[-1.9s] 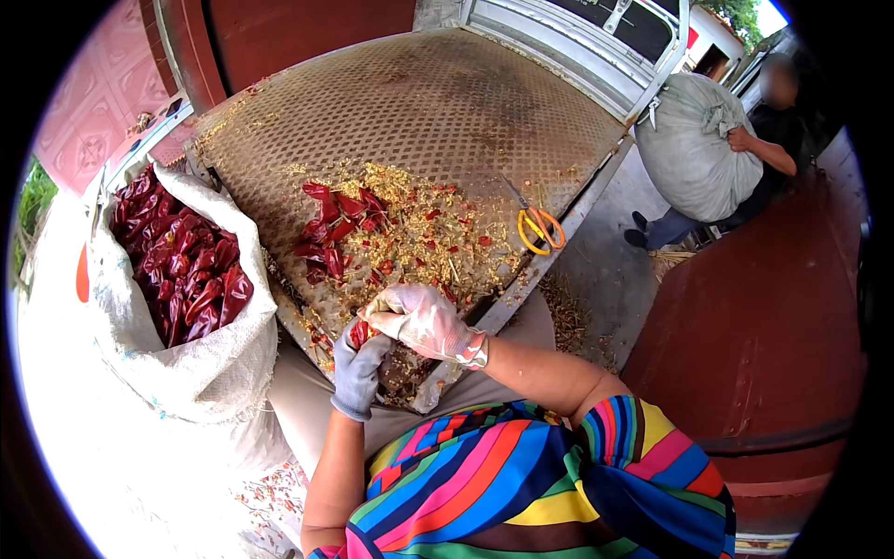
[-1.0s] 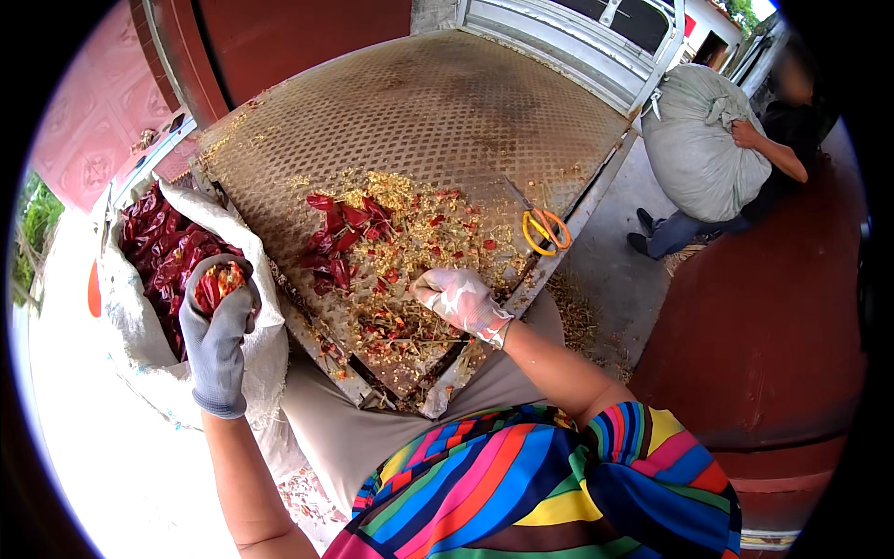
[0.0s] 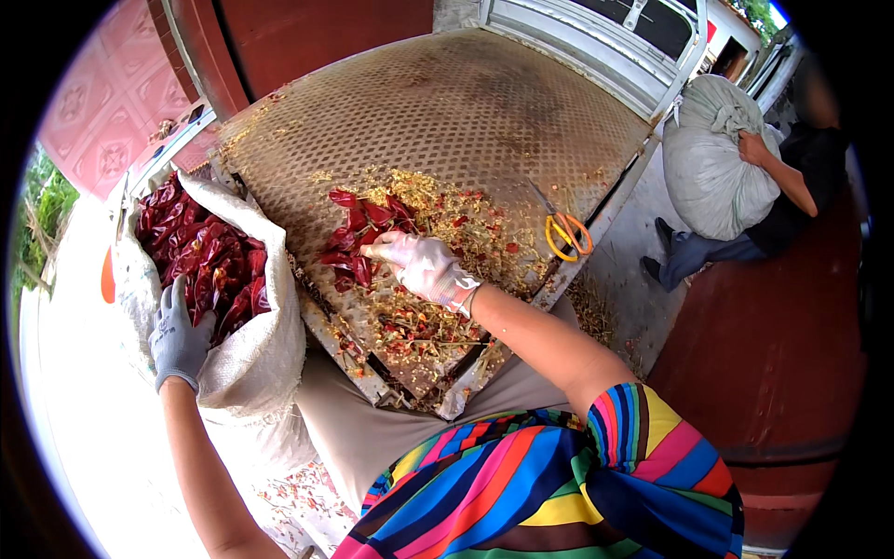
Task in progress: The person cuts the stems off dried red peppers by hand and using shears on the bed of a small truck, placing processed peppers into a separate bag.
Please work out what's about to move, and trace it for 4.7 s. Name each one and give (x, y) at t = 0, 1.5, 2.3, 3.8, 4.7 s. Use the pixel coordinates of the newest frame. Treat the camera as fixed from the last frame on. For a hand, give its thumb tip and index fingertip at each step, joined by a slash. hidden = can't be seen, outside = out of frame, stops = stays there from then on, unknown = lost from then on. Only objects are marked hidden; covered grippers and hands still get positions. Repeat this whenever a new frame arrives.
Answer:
bunch of dried red peppers: hidden (398, 329) (385, 354) (409, 353) (383, 354)
left hand: (199, 317)/(176, 277) (400, 343)/(407, 327) (382, 362)/(382, 365) (423, 364)/(432, 351) (398, 362)/(400, 345)
right hand: (392, 269)/(369, 250) (413, 334)/(390, 303) (390, 338)/(394, 332) (413, 230)/(384, 221) (424, 320)/(394, 318)

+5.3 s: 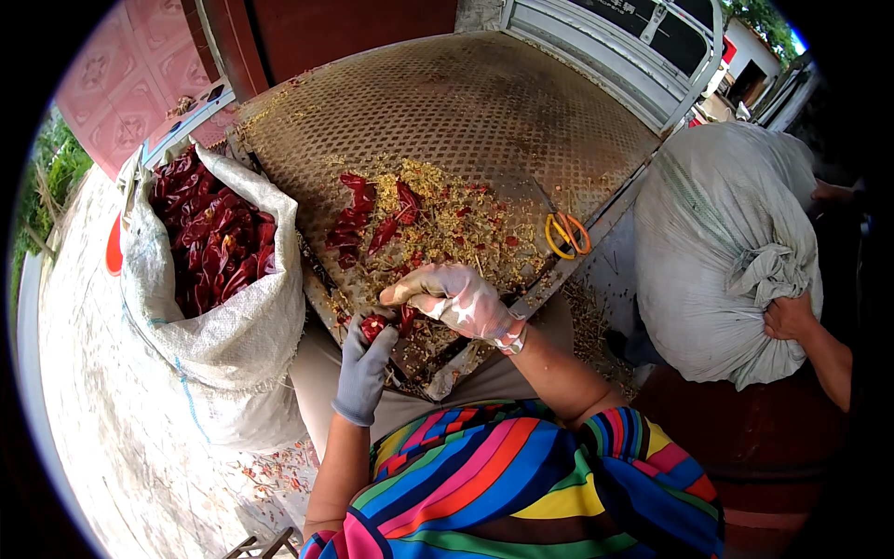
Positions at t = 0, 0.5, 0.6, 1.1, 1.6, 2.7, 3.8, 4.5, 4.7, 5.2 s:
bunch of dried red peppers: (374, 326) (393, 350) (392, 351) (387, 346) (401, 331) (381, 332) (389, 315) (387, 324) stops
left hand: (388, 329)/(387, 313) (392, 349)/(395, 324) (385, 347)/(393, 322) (392, 344)/(396, 349) (405, 340)/(410, 343) (397, 336)/(400, 327) (401, 321)/(401, 315) (400, 328)/(405, 326) (402, 326)/(407, 319) (393, 326)/(398, 316)
right hand: (410, 301)/(397, 294) (384, 329)/(363, 317) (382, 336)/(363, 322) (389, 325)/(375, 322) (408, 294)/(412, 300) (440, 233)/(449, 229) (410, 296)/(417, 299) (401, 316)/(398, 305) (431, 282)/(409, 298) (417, 298)/(421, 295)

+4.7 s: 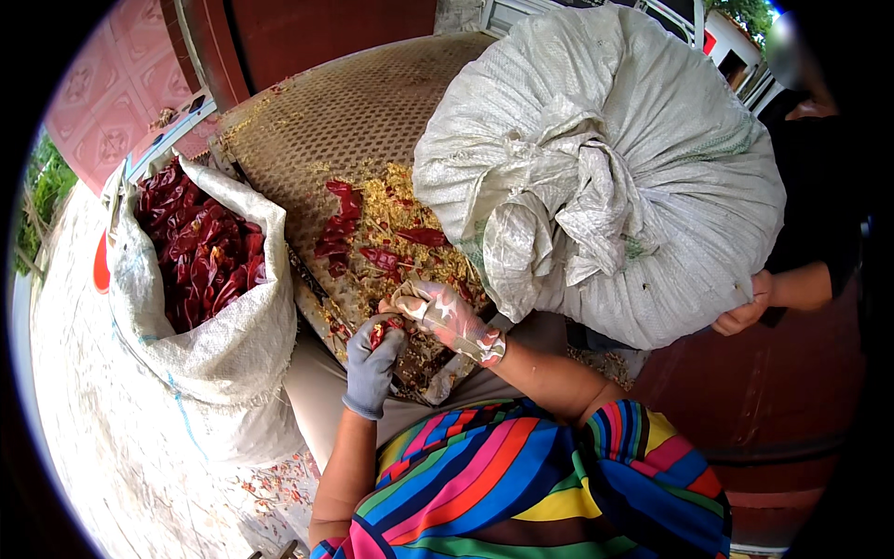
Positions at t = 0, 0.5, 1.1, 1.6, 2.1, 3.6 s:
tapered dried red pepper: (380, 259) (380, 259) (380, 259) (380, 259) (404, 277) (386, 322)
left hand: (395, 333)/(400, 325) (385, 333)/(391, 323) (395, 339)/(397, 328) (384, 338)/(385, 326) (389, 319)/(382, 306) (388, 332)/(379, 318)
right hand: (422, 287)/(401, 304) (409, 304)/(412, 300) (459, 296)/(449, 282) (411, 273)/(418, 272) (441, 285)/(448, 289) (391, 304)/(390, 290)

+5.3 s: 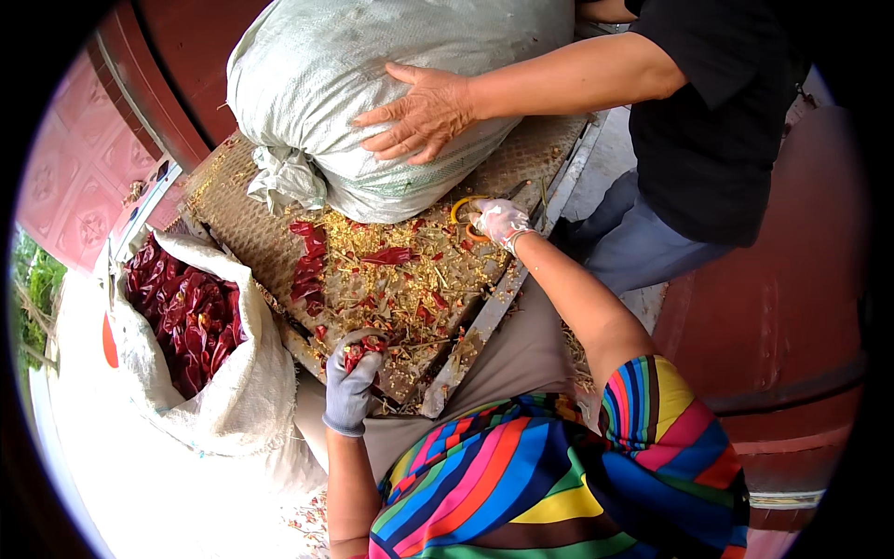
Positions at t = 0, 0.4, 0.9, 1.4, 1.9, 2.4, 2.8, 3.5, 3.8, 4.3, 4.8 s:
shears with orange and yellow handles: (482, 211) (489, 217) (495, 226) (500, 281) (431, 342) (436, 339) (439, 344) (451, 343) (453, 350) (442, 337) (443, 338)
bunch of dried red peppers: (360, 352) (359, 353) (363, 355) (360, 352) (355, 359) (361, 358) (364, 364) (363, 367) (367, 367) (371, 370) (384, 375)
left hand: (368, 358)/(371, 339) (370, 360)/(370, 339) (374, 357)/(365, 343) (369, 358)/(365, 341) (363, 363)/(360, 344) (370, 365)/(367, 344) (376, 366)/(373, 346) (371, 373)/(367, 351) (378, 370)/(370, 353) (381, 376)/(379, 355) (390, 384)/(394, 372)
right hand: (465, 219)/(472, 207) (498, 239)/(504, 229) (508, 242)/(517, 235) (505, 286)/(505, 294) (454, 376)/(440, 313) (458, 361)/(453, 314) (451, 368)/(454, 322) (474, 369)/(474, 326) (473, 371)/(473, 334) (467, 357)/(465, 310) (470, 357)/(469, 316)

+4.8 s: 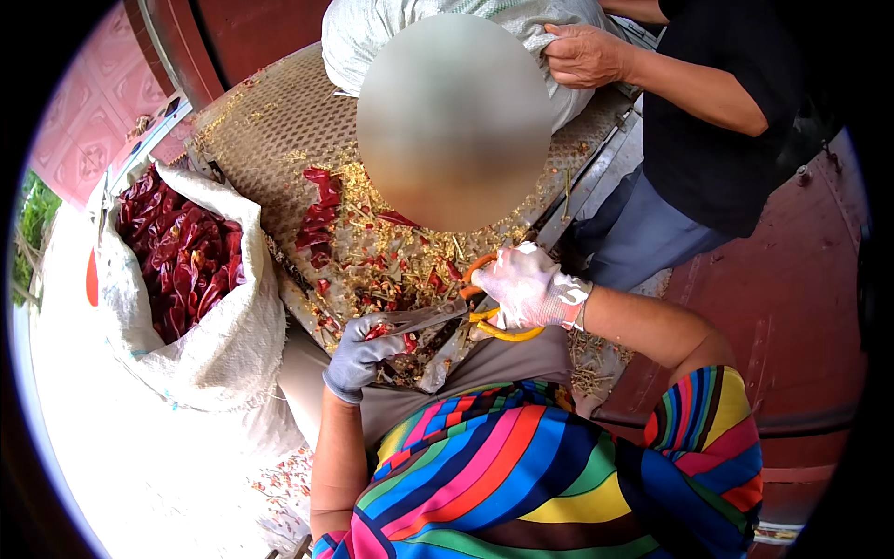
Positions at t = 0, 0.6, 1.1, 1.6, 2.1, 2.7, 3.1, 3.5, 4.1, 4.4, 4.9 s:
shears with orange and yellow handles: (468, 306) (471, 312) (471, 315) (487, 259) (499, 206) stops
bunch of dried red peppers: (387, 337) (396, 343) (400, 346) (404, 351) (391, 339) (362, 328) (367, 324) (361, 330) (363, 328) (357, 328) (333, 335)
long dried red pepper: (400, 219) (400, 219) (400, 219) (400, 219) (400, 219) (412, 265) (386, 302) hidden hidden hidden hidden
left hand: (392, 347)/(397, 336) (401, 358)/(407, 347) (401, 361)/(399, 351) (401, 350)/(413, 342) (404, 353)/(401, 331) (379, 339)/(365, 327) (385, 330)/(368, 319) (378, 342)/(374, 300) (381, 330)/(379, 327) (372, 334)/(371, 318) (343, 340)/(350, 326)
right hand: (481, 331)/(486, 290) (484, 336)/(482, 295) (484, 340)/(496, 300) (486, 279)/(511, 256) (450, 216)/(458, 197) (434, 269)/(432, 245) (394, 316)/(379, 292) (378, 315)/(359, 300) (379, 290)/(371, 298) (379, 269)/(376, 278) (334, 265)/(310, 254)

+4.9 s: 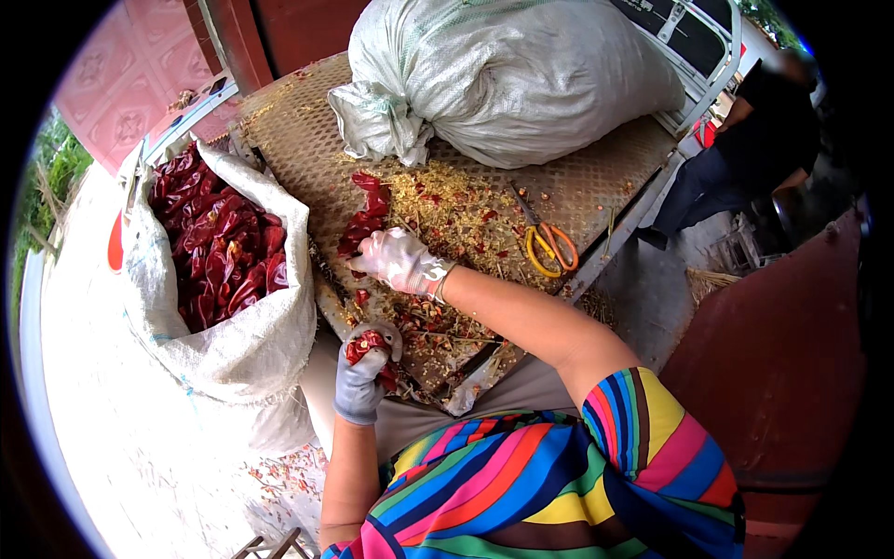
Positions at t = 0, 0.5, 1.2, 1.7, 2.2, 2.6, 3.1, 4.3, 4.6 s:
bunch of dried red peppers: (367, 348) (355, 335) (374, 331) (380, 335) (364, 337) (354, 337) (346, 337) (374, 337) (382, 338)
short dried red pepper: (358, 266) (388, 286) (381, 320) hidden hidden hidden hidden hidden hidden
left hand: (378, 354)/(385, 341) (370, 331)/(371, 311) (387, 335)/(393, 327) (388, 344)/(393, 331) (370, 345)/(377, 332) (366, 347)/(370, 333) (355, 342)/(359, 317) (399, 349)/(395, 323) (405, 351)/(403, 330)
right hand: (373, 275)/(349, 261) (391, 269)/(386, 266) (393, 313)/(395, 305) (398, 299)/(392, 306) (421, 273)/(431, 255) (364, 260)/(378, 246) (378, 255)/(385, 247) (392, 324)/(381, 309) (396, 322)/(393, 317)

